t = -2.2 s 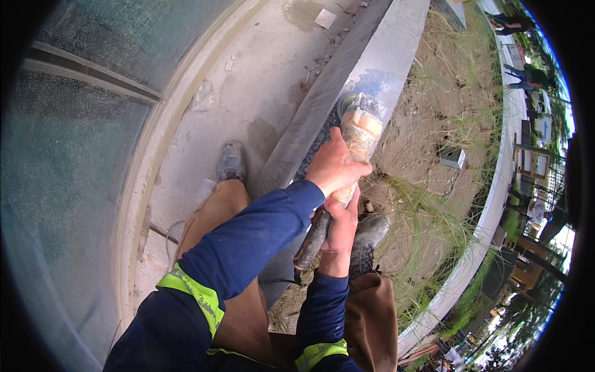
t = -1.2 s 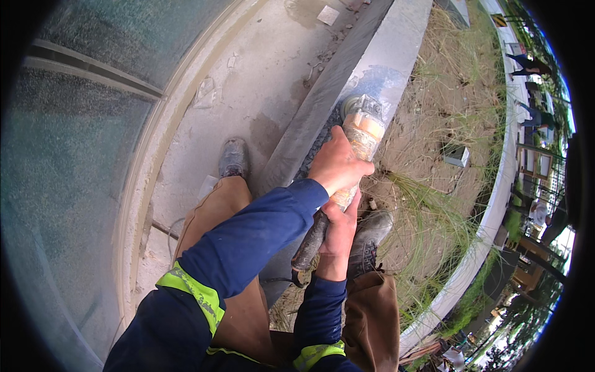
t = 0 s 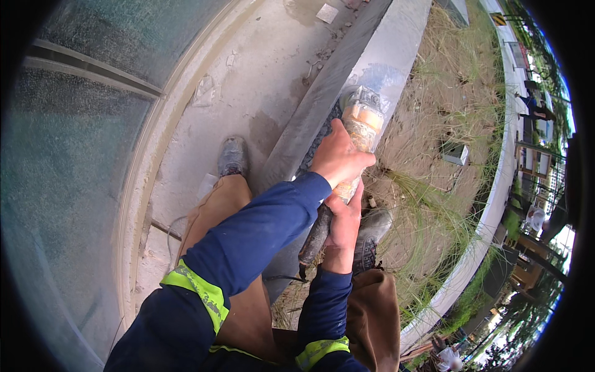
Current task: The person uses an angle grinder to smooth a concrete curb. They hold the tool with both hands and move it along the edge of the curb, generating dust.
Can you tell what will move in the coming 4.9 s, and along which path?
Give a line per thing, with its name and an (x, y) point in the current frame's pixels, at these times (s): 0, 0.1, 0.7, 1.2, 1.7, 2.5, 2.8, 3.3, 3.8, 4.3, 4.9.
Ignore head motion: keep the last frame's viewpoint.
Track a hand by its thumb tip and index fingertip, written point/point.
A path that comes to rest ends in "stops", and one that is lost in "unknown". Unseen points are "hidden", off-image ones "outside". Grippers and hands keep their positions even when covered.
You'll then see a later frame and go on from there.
dusty yellow angle grinder: (360, 140) (361, 138) (364, 135) (366, 135) (367, 133) (368, 130) (364, 138) (357, 142) (355, 146) (352, 151) (353, 154)
left hand: (369, 159)/(339, 133) (370, 157)/(340, 131) (373, 154)/(346, 128) (376, 155)/(347, 128) (376, 154)/(347, 124) (377, 154)/(344, 113) (375, 160)/(345, 131) (367, 164)/(338, 136) (365, 168)/(336, 140) (362, 172)/(334, 143) (361, 175)/(332, 146)
right hand: (327, 192)/(353, 167) (329, 190)/(353, 165) (333, 184)/(355, 161) (336, 181)/(356, 159) (336, 180)/(356, 158) (342, 172)/(358, 151) (336, 186)/(353, 163) (329, 195)/(350, 169) (328, 199)/(348, 172) (324, 201)/(345, 177) (321, 204)/(345, 180)

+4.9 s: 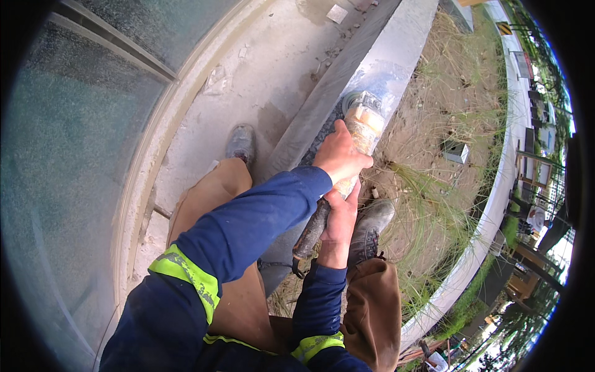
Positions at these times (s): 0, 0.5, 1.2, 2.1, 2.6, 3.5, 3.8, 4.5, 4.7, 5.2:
dusty yellow angle grinder: (360, 141) (357, 141) (358, 145) (372, 133) (365, 146) (374, 126) (369, 146) (369, 145) (368, 140) (366, 151)
left hand: (367, 161)/(339, 134) (365, 161)/(339, 134) (366, 166)/(341, 138) (377, 152)/(350, 126) (374, 164)/(348, 139) (383, 145)/(355, 119) (377, 165)/(351, 143) (378, 161)/(352, 140) (378, 157)/(350, 136) (375, 169)/(349, 144)
right hand: (328, 186)/(351, 167) (326, 189)/(348, 168) (328, 192)/(351, 170) (344, 177)/(358, 158) (339, 197)/(354, 174) (350, 169)/(360, 151) (343, 192)/(355, 172) (340, 191)/(359, 169) (341, 188)/(361, 165) (333, 198)/(359, 176)

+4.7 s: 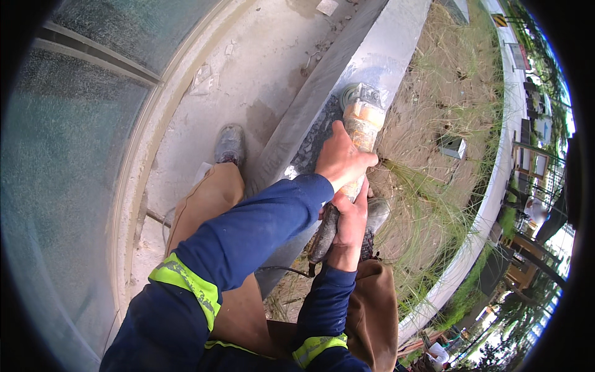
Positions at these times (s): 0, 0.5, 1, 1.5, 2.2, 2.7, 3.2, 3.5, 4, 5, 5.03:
dusty yellow angle grinder: (361, 140) (359, 152) (345, 159) (349, 149) (346, 146) (349, 150) (351, 157) (347, 157) (347, 160) (342, 164) (343, 164)
left hand: (372, 159)/(342, 136) (369, 172)/(342, 144) (353, 180)/(328, 152) (357, 170)/(330, 140) (357, 168)/(330, 140) (359, 172)/(332, 145) (359, 176)/(333, 150) (357, 177)/(331, 152) (355, 179)/(330, 154) (353, 183)/(326, 157) (353, 184)/(327, 158)
right hand: (332, 192)/(354, 166) (325, 203)/(352, 178) (303, 219)/(335, 191) (307, 207)/(337, 182) (308, 208)/(336, 182) (312, 213)/(342, 185) (310, 217)/(341, 189) (306, 218)/(337, 191) (303, 221)/(333, 192) (301, 226)/(333, 197) (301, 225)/(333, 198)

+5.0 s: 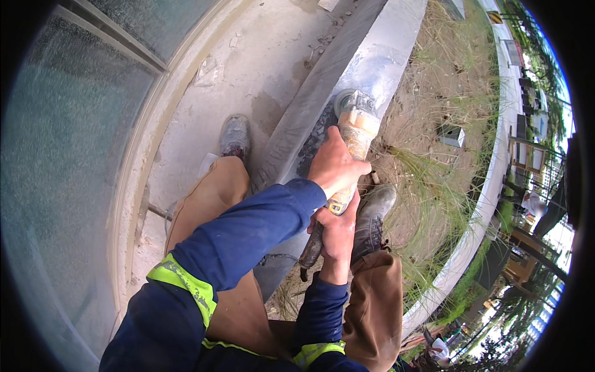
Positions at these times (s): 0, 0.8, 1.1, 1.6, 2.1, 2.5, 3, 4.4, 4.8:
dusty yellow angle grinder: (354, 146) (353, 150) (342, 148) (347, 181) (350, 154) (350, 150) (350, 150) (346, 155) (345, 159)
left hand: (365, 165)/(338, 141) (363, 167)/(335, 142) (356, 165)/(326, 142) (360, 197)/(334, 167) (357, 175)/(332, 147) (358, 171)/(333, 143) (359, 170)/(333, 141) (356, 175)/(328, 148) (355, 179)/(329, 152)
right hand: (316, 207)/(344, 181) (314, 211)/(343, 184) (309, 213)/(340, 184) (305, 244)/(343, 213) (308, 215)/(340, 187) (310, 210)/(344, 182) (311, 210)/(345, 182) (307, 218)/(338, 189) (308, 222)/(340, 192)

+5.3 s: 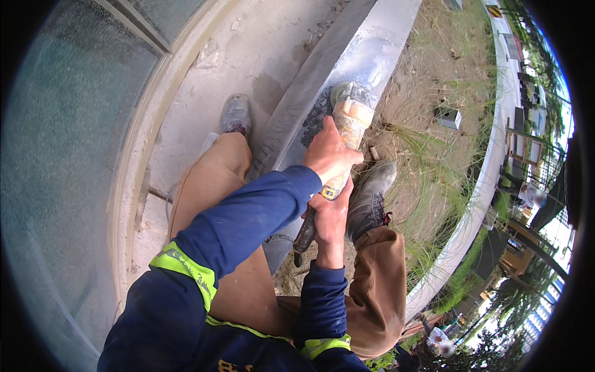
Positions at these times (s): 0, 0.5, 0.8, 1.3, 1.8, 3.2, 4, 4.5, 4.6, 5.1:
dusty yellow angle grinder: (349, 137) (346, 137) (343, 138) (345, 143) (341, 141) (338, 149) (334, 151) (332, 153) (332, 155) (336, 157)
left hand: (357, 156)/(332, 131) (357, 156)/(331, 131) (355, 156)/(329, 132) (355, 160)/(329, 136) (354, 160)/(327, 136) (349, 167)/(322, 144) (343, 171)/(318, 145) stops
right hand: (311, 195)/(341, 170) (310, 198)/(340, 171) (310, 200)/(340, 173) (308, 201)/(338, 175) (308, 204)/(339, 176) (303, 210)/(334, 183) (299, 213)/(330, 184) stops

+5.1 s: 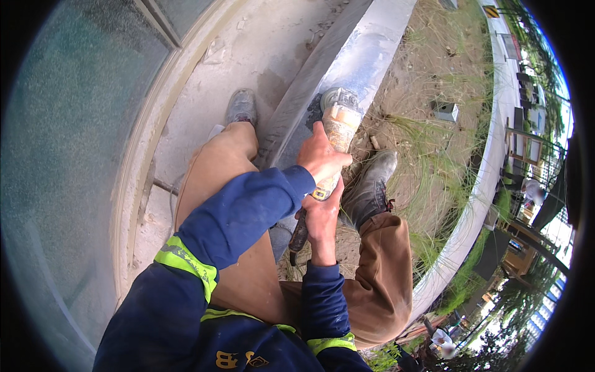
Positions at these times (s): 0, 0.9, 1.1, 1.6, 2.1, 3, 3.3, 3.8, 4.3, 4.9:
dusty yellow angle grinder: (337, 140) (339, 135) (343, 139) (339, 133) (332, 138) (331, 135) (330, 135) (333, 147) (325, 143) (329, 149)
left hand: (346, 157)/(321, 134) (350, 154)/(325, 131) (351, 156)/(327, 132) (350, 152)/(325, 129) (344, 155)/(318, 133) (343, 154)/(315, 130) (340, 155)/(317, 133) (340, 164)/(315, 140) (337, 162)/(314, 138) (337, 167)/(313, 143)
right hand: (302, 196)/(333, 172) (307, 193)/(339, 170) (307, 194)/(339, 172) (307, 191)/(337, 167) (301, 196)/(333, 172) (300, 195)/(334, 171) (300, 196)/(332, 171) (295, 202)/(330, 179) stops

